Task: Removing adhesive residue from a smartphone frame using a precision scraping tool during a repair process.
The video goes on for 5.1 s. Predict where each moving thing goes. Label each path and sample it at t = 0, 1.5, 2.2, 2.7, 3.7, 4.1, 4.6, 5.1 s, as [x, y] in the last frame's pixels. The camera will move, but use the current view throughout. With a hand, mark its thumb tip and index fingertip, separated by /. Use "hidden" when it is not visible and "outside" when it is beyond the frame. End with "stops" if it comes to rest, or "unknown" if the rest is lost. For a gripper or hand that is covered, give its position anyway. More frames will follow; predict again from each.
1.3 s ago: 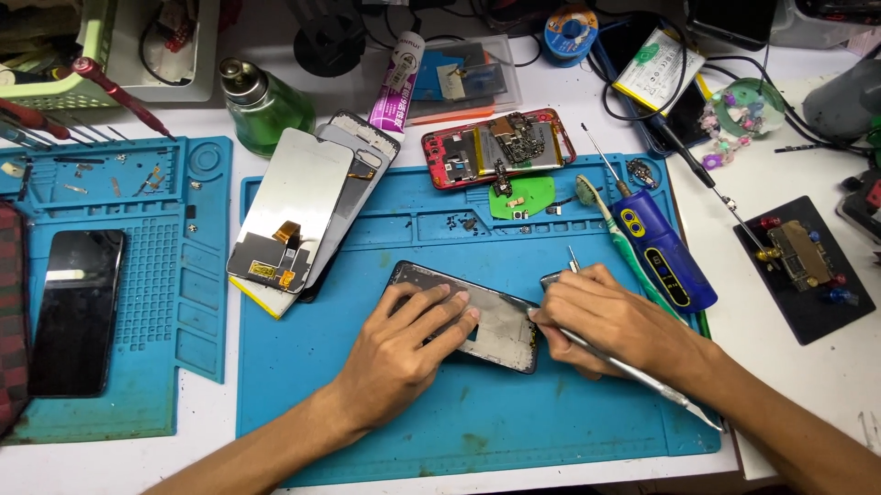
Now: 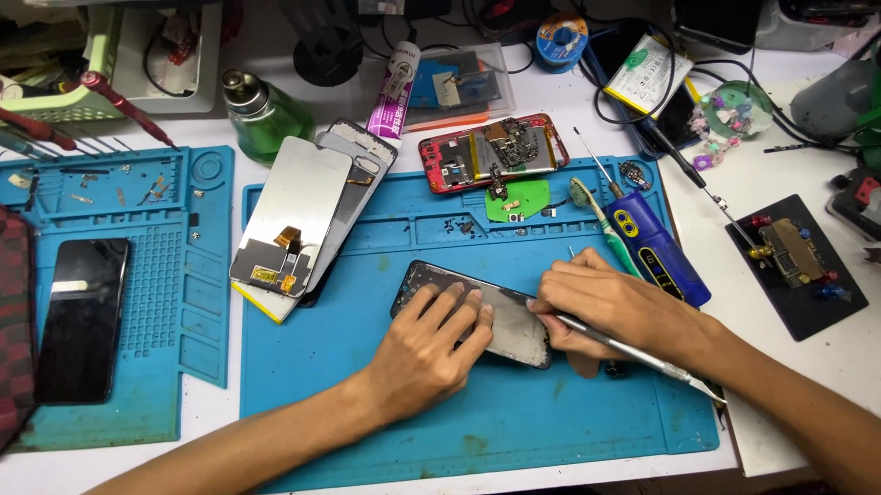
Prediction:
silver precision scraping knife: [622, 348] [600, 336] [633, 322] [627, 328] [623, 321] [626, 331] [616, 340] [616, 337]
right hand: [545, 316]/[551, 321] [524, 308]/[533, 310] [562, 307]/[541, 284] [552, 317]/[544, 302] [547, 312]/[543, 308] [547, 315]/[546, 306] [541, 320]/[542, 313] [542, 320]/[541, 311]

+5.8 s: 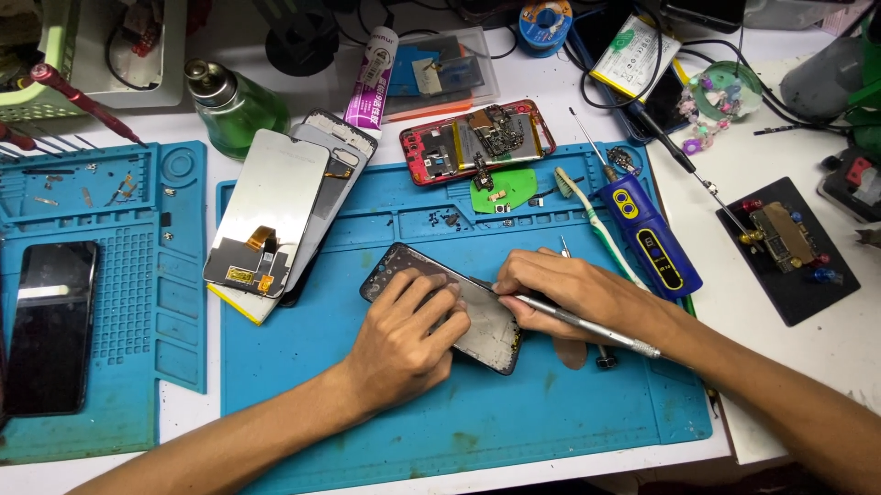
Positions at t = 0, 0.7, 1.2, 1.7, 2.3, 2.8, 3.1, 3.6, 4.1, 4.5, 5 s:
black smartphone frame with grey metal plate: [443, 309] [443, 309] [452, 309] [458, 315] [459, 313] [461, 314] [462, 316] stops
silver precision scraping knife: [578, 323] [573, 323] [591, 321] [579, 327] [580, 329] [595, 335] [591, 334] [574, 326] [586, 331] [598, 335] [583, 328]
left hand: [441, 317]/[463, 319] [450, 308]/[450, 320] [459, 302]/[460, 306] [468, 310]/[468, 310] [466, 308]/[471, 307] [466, 308]/[471, 307] [469, 310]/[476, 308] [471, 316]/[477, 312] stops
right hand: [504, 296]/[510, 301] [501, 303]/[503, 298] [512, 307]/[524, 302] [505, 303]/[512, 304] [502, 302]/[513, 304] [519, 307]/[537, 313] [512, 309]/[532, 314] [496, 299]/[518, 303] [505, 306]/[523, 309] [514, 310]/[528, 314] [501, 305]/[521, 305]

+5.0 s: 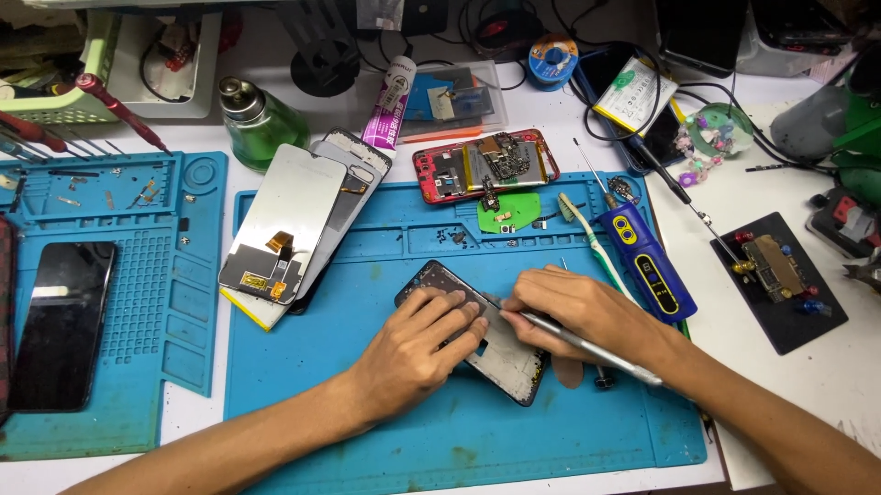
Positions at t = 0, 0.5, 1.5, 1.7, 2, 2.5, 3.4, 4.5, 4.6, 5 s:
silver precision scraping knife: [584, 345] [579, 343] [564, 336] [579, 342] [582, 356] [583, 352] [597, 351] [591, 352] [591, 350] [569, 343]
right hand: [505, 319]/[524, 320] [503, 316]/[524, 317] [500, 316]/[505, 308] [511, 314]/[526, 317] [511, 315]/[521, 322] [510, 314]/[520, 321] [522, 324]/[527, 323] [521, 324]/[522, 322] [520, 326]/[520, 322] [505, 314]/[510, 315]

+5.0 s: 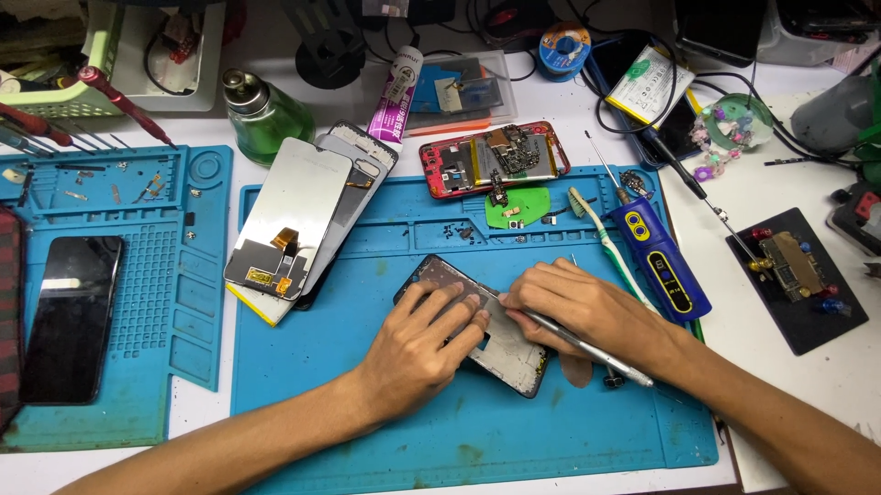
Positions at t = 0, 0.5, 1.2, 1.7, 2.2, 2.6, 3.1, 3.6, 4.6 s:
black smartphone frame with grey metal plate: [472, 326] [468, 323] [457, 319] [448, 313] stops
silver precision scraping knife: [578, 342] [595, 349] [629, 359] [636, 360] [634, 360] [612, 347] [611, 339] [595, 331] [619, 304]
left hand: [480, 319]/[480, 321] [474, 315]/[478, 315] [456, 315]/[463, 319] [438, 332]/[459, 314] [438, 333]/[460, 315] [441, 331]/[460, 317] [442, 328]/[459, 319] [446, 331]/[460, 322] [437, 334]/[458, 322]
right hand: [512, 312]/[517, 313] [524, 317]/[530, 319] [555, 327]/[554, 330] [552, 321]/[560, 334] [551, 323]/[560, 334] [533, 315]/[541, 328] [528, 311]/[535, 322] [518, 309]/[514, 313] [532, 295]/[537, 306]

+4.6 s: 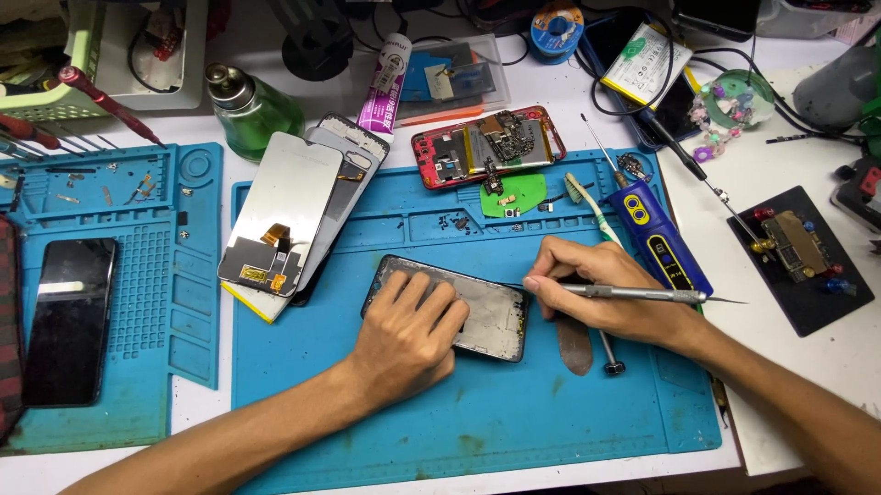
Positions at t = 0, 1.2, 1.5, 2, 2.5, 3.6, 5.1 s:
black smartphone frame with grey metal plate: [445, 308] [513, 364] [512, 360] stops
silver precision scraping knife: [618, 293] [600, 332] [600, 338] [598, 340] [617, 354] [599, 344] [589, 336]
left hand: [435, 326]/[456, 314] [494, 349]/[512, 343] [494, 343]/[510, 337] [495, 337]/[508, 327] [495, 337]/[508, 327] [493, 336]/[507, 329] [496, 343]/[509, 331]
right hand: [529, 285]/[535, 296] [524, 313]/[525, 295] [522, 317]/[525, 302] [519, 315]/[526, 305] [535, 323]/[545, 324] [519, 313]/[534, 315] [510, 310]/[526, 312]

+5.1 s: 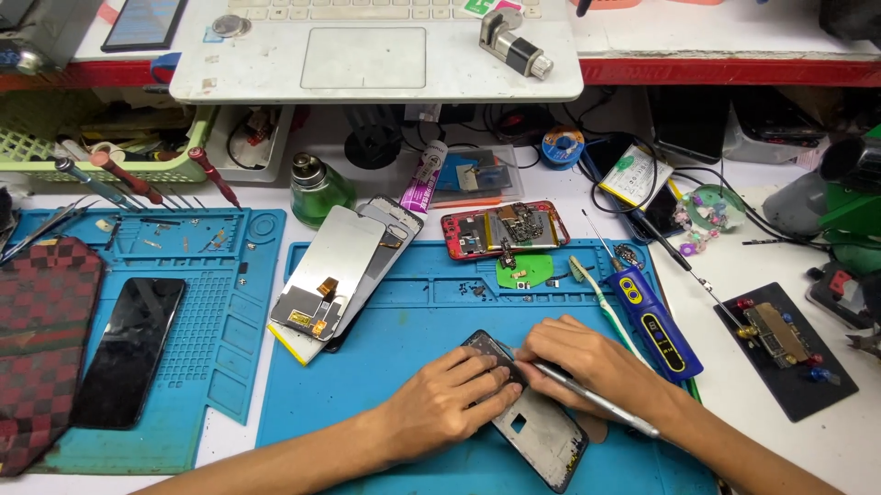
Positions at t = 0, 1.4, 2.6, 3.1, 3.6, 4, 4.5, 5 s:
black smartphone frame with grey metal plate: [520, 410] [514, 403] [501, 404] [501, 405] [484, 367] stops
silver precision scraping knife: [589, 396] [601, 400] [575, 380] [577, 376] [578, 372] [578, 372] [567, 366] [552, 362]
left hand: [506, 397]/[518, 386] [502, 391]/[513, 385] [500, 386]/[499, 398] [503, 388]/[498, 401] [484, 374]/[493, 359] stops
right hand: [519, 369]/[533, 371] [527, 374]/[541, 375] [505, 353]/[515, 353] [508, 354]/[518, 351] [511, 351]/[511, 343] [515, 353]/[513, 344] [506, 351]/[504, 341] [494, 345]/[490, 335]

